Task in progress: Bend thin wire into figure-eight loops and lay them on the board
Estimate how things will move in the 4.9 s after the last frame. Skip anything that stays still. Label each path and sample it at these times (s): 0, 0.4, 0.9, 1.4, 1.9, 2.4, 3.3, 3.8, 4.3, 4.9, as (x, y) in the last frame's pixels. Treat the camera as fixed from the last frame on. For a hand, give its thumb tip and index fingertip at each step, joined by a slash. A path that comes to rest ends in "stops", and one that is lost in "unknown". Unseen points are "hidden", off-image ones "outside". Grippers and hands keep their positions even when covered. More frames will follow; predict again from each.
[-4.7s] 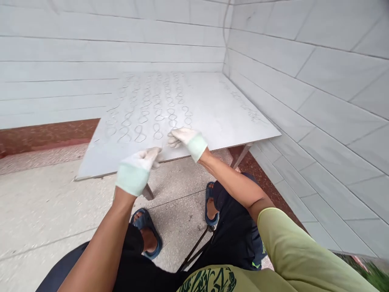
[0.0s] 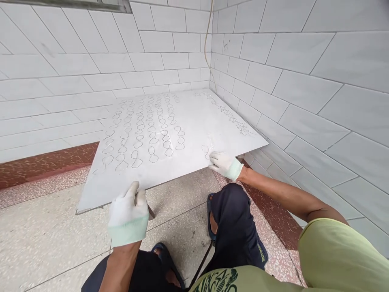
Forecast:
thin dark wire: (206, 151) (203, 156) (191, 166) (164, 192) (142, 185) (147, 174) (142, 159) (147, 163) (144, 170) (146, 178)
left hand: (141, 188)/(138, 183) (144, 200)/(145, 195) (164, 197)/(159, 187) (155, 192)/(159, 190) (117, 186)/(132, 184) (141, 184)/(144, 179) (147, 176)/(147, 170) (149, 177)/(152, 178) (145, 185)/(146, 191) (141, 182)/(145, 182)
right hand: (209, 166)/(209, 162) (214, 165)/(211, 167) (202, 168)/(203, 172) (171, 191)/(176, 192) (143, 180)/(153, 185) (143, 175)/(147, 180) (150, 160)/(155, 163) (148, 169)/(152, 171) (149, 179)/(154, 186) (141, 185)/(151, 193)

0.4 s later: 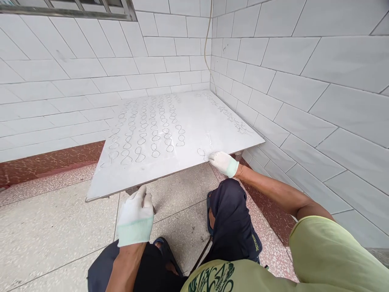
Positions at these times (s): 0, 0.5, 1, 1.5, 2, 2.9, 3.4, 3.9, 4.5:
thin dark wire: (202, 153) (190, 161) (164, 182) (145, 175) (149, 166) (145, 152) (150, 157) (147, 163) (149, 170)
left hand: (146, 191)/(147, 188) (164, 188)/(160, 180) (157, 182)/(160, 181) (123, 174)/(136, 174) (144, 175)/(147, 170) (149, 168)/(149, 164) (151, 169)/(153, 171) (147, 175)/(148, 182) (144, 173)/(147, 174)
right hand: (213, 162)/(210, 164) (200, 163)/(201, 166) (171, 180)/(175, 183) (145, 170)/(155, 176) (145, 167)/(149, 172) (153, 154)/(156, 157) (150, 162)/(154, 164) (151, 172)/(156, 178) (144, 177)/(152, 184)

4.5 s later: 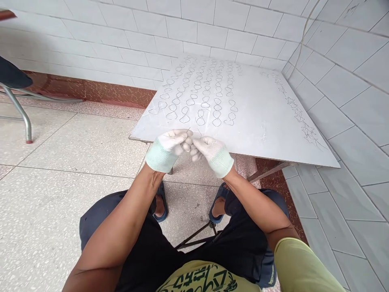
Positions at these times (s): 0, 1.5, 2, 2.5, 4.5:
thin dark wire: (194, 133) (208, 137) (201, 143) (201, 146) (197, 138)
left hand: (190, 134)/(189, 136) (170, 128)/(163, 113) (197, 147)/(199, 144) (197, 149)/(199, 151) (194, 143)/(196, 144)
right hand: (187, 138)/(192, 149) (217, 136)/(223, 146) (207, 140)/(206, 148) (203, 143)/(204, 146) (192, 154)/(195, 159)

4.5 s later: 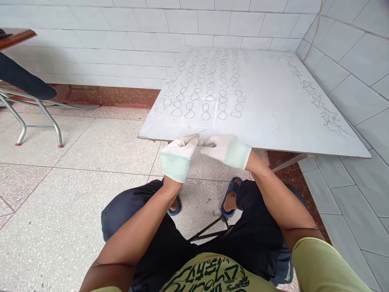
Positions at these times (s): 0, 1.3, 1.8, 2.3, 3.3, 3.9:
thin dark wire: (202, 133) (201, 148) (196, 153) (196, 152) (199, 151) (201, 155)
left hand: (199, 138)/(201, 139) (191, 146)/(190, 150) (187, 147)/(183, 156) (192, 147)/(187, 151) (191, 152)/(187, 161) (194, 157)/(187, 165)
right hand: (198, 149)/(202, 154) (213, 159)/(214, 160) (199, 157)/(214, 170) (195, 160)/(206, 170) (199, 161)/(209, 170) (206, 159)/(207, 171)

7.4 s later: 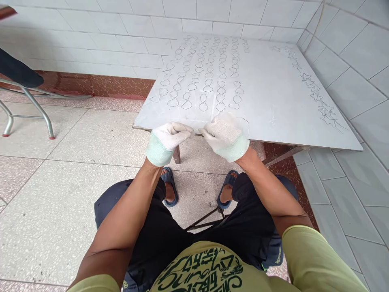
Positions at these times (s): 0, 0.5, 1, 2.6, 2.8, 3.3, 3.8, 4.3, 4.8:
thin dark wire: (228, 121) (225, 121) (206, 122) (194, 124) (194, 125) (190, 134) stops
right hand: (201, 127)/(207, 136) (199, 136)/(201, 140) (199, 125)/(198, 136) (197, 128)/(194, 139) (200, 128)/(197, 139) (186, 139)/(186, 145) (193, 132)/(188, 139) (194, 135)/(193, 145) (191, 137)/(191, 144)

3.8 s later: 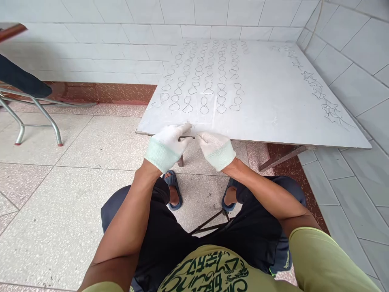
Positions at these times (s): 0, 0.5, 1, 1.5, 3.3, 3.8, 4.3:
left hand: (190, 135)/(192, 129) (190, 133)/(190, 132) (187, 134)/(188, 137) (187, 135)/(187, 141) unknown
right hand: (195, 134)/(190, 141) (196, 137)/(195, 148) (193, 139)/(194, 146) (191, 144)/(192, 155) (195, 149)/(196, 154) (196, 146)/(197, 150) (195, 142)/(192, 140)

